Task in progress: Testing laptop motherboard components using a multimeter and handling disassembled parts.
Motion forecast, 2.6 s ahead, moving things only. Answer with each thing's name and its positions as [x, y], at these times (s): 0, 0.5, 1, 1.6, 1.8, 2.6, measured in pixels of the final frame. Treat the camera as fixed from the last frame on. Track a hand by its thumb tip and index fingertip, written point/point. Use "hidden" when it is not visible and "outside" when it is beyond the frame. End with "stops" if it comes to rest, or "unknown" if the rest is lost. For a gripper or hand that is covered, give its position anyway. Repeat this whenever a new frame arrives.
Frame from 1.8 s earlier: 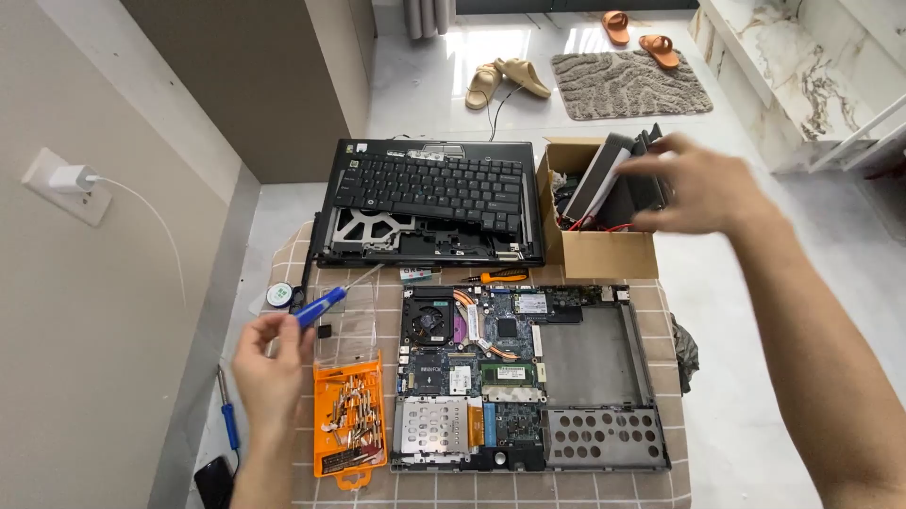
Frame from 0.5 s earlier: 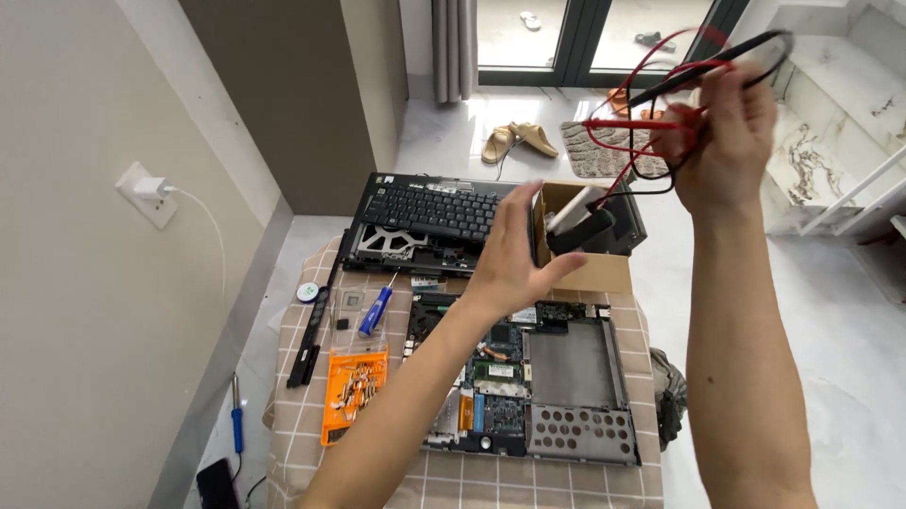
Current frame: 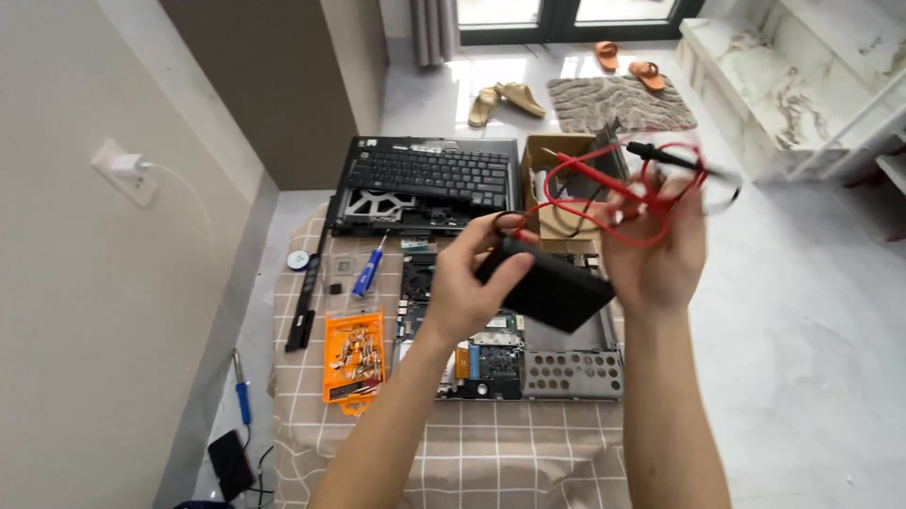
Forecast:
black digital multimeter: [548, 286] [559, 308] [578, 302] [675, 321] [669, 310] [548, 319]
red test probe with lead: [597, 175] [555, 400] [565, 244] hidden hidden [497, 495]
black test probe with lead: [662, 156] [605, 277] [387, 237] [364, 385] [364, 397] [365, 441]
left hand: [528, 259]/[519, 218] [507, 303]/[515, 268] [412, 218]/[424, 225] [107, 263]/[116, 264] unknown
right hand: [700, 187]/[663, 192] [551, 369]/[583, 281] [567, 346]/[596, 263] [696, 371]/[683, 302] [690, 343]/[683, 286] [566, 297]/[510, 306]

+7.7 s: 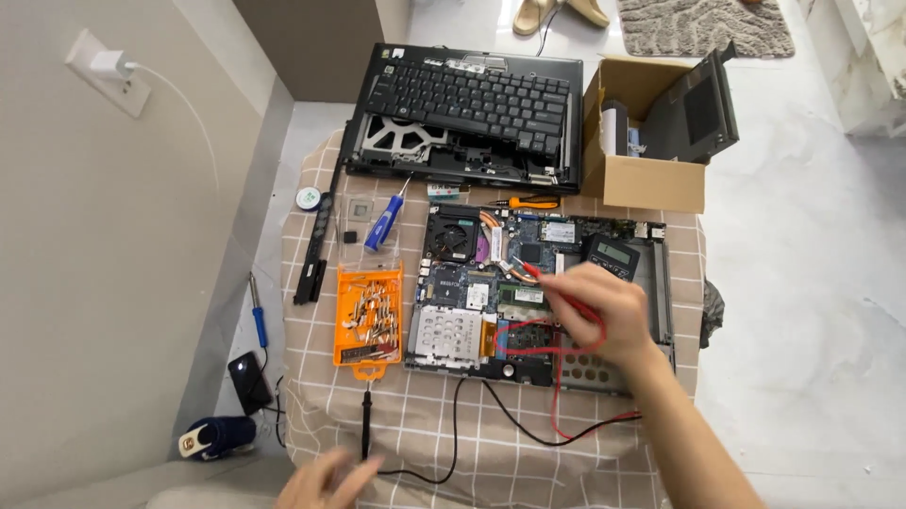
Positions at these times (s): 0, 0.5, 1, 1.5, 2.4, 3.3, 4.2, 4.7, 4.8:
red test probe with lead: [561, 291] [545, 306] [544, 307] [537, 305] [533, 302] stops
black test probe with lead: [365, 421] [365, 415] [382, 331] [454, 281] [472, 301] [485, 308] stops
left hand: [370, 505]/[388, 454] [354, 461]/[376, 447] [401, 313]/[397, 314] [477, 280]/[475, 269] [494, 294]/[500, 289] [498, 303]/[496, 307] stops
right hand: [551, 289]/[540, 285] [536, 309]/[543, 308] [529, 309]/[543, 307] [525, 310]/[539, 307] [522, 307]/[537, 305] [518, 309]/[531, 315] [518, 303]/[531, 310] stops

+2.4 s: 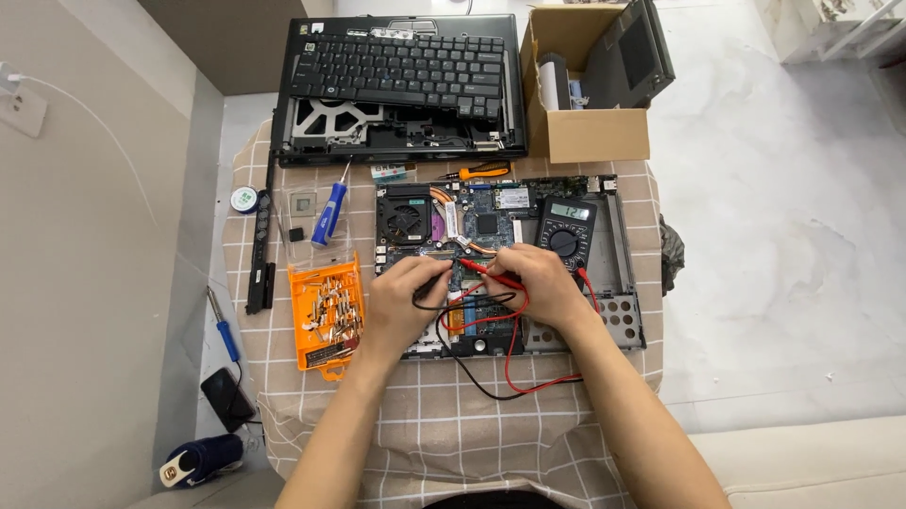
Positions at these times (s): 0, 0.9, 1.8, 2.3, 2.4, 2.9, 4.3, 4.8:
left hand: [449, 272]/[455, 267] [456, 281]/[454, 285] [452, 278]/[450, 285] [451, 276]/[449, 281] [452, 276]/[450, 280] [453, 278]/[449, 280] [452, 278]/[450, 278] [453, 274]/[456, 266]

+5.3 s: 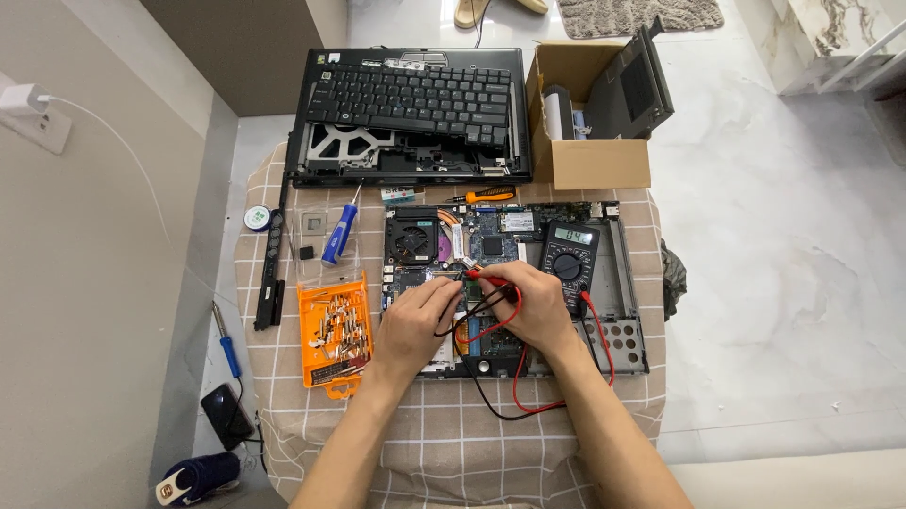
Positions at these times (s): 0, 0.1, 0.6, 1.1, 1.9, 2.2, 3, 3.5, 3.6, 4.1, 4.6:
red test probe with lead: [493, 280] [491, 277] [490, 270] [491, 263] [489, 263] [488, 264] [491, 263] [491, 264] [491, 264] [491, 265] [576, 247]
black test probe with lead: [449, 301] [449, 301] [444, 299] [446, 298] [444, 297] [429, 281] [420, 264] stops
left hand: [457, 295]/[462, 285] [457, 295]/[462, 285] [456, 294]/[459, 282] [460, 294]/[459, 279] [458, 293]/[459, 280] [447, 274]/[447, 272] [439, 243]/[433, 271] [440, 242]/[438, 268] [438, 241]/[436, 269] [432, 236]/[435, 268] [426, 235]/[434, 269]
right hand: [481, 280]/[478, 275] [481, 275]/[476, 270] [484, 268]/[477, 265] [484, 260]/[477, 262] [486, 262]/[478, 263] [488, 263]/[479, 264] [491, 259]/[484, 262] [492, 262]/[483, 262] [492, 261]/[483, 263] [493, 264]/[483, 263] [553, 257]/[541, 253]

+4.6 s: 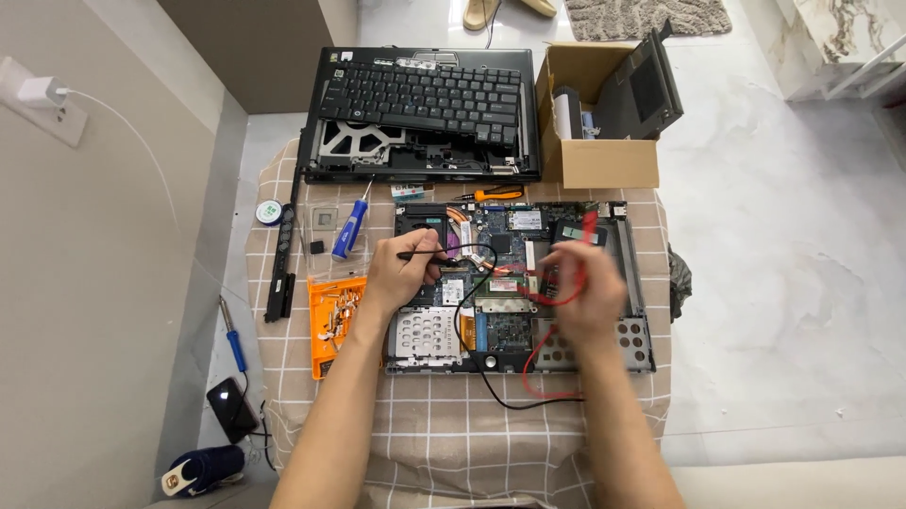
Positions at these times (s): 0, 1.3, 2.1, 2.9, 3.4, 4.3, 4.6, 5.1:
red test probe with lead: [586, 243] [582, 223] [544, 257] [578, 224] [600, 237] [517, 259] [510, 265] [473, 283]
black test probe with lead: [428, 259] [428, 261] [429, 263] [426, 265] [428, 264] [419, 266] [418, 274] [411, 265]
left hand: [438, 230]/[444, 263] [443, 234]/[448, 266] [441, 236]/[448, 264] [440, 238]/[445, 269] [439, 238]/[446, 266] [421, 229]/[436, 273] [429, 236]/[437, 280] [438, 232]/[427, 271]
right hand: [563, 253]/[551, 249] [569, 270]/[574, 255] [575, 279]/[558, 272] [546, 291]/[559, 262] [550, 296]/[573, 268] [554, 250]/[508, 254] [544, 235]/[509, 256] [476, 260]/[465, 276]

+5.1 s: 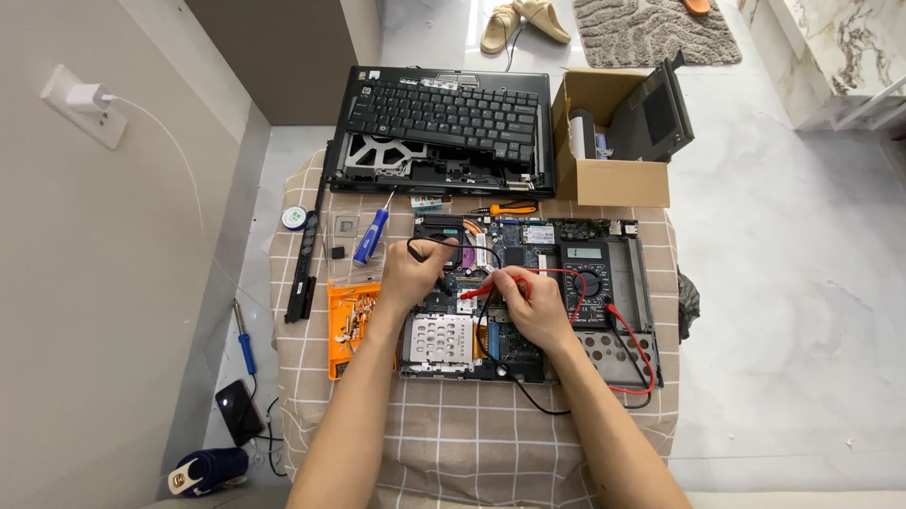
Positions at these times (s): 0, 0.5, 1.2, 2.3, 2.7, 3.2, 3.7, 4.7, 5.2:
left hand: [457, 241]/[445, 277] [456, 242]/[439, 282] [456, 243]/[442, 284] [454, 242]/[436, 284] [453, 241]/[438, 284] [453, 242]/[439, 285] [452, 241]/[438, 284] [453, 240]/[441, 280] [439, 233]/[439, 282]

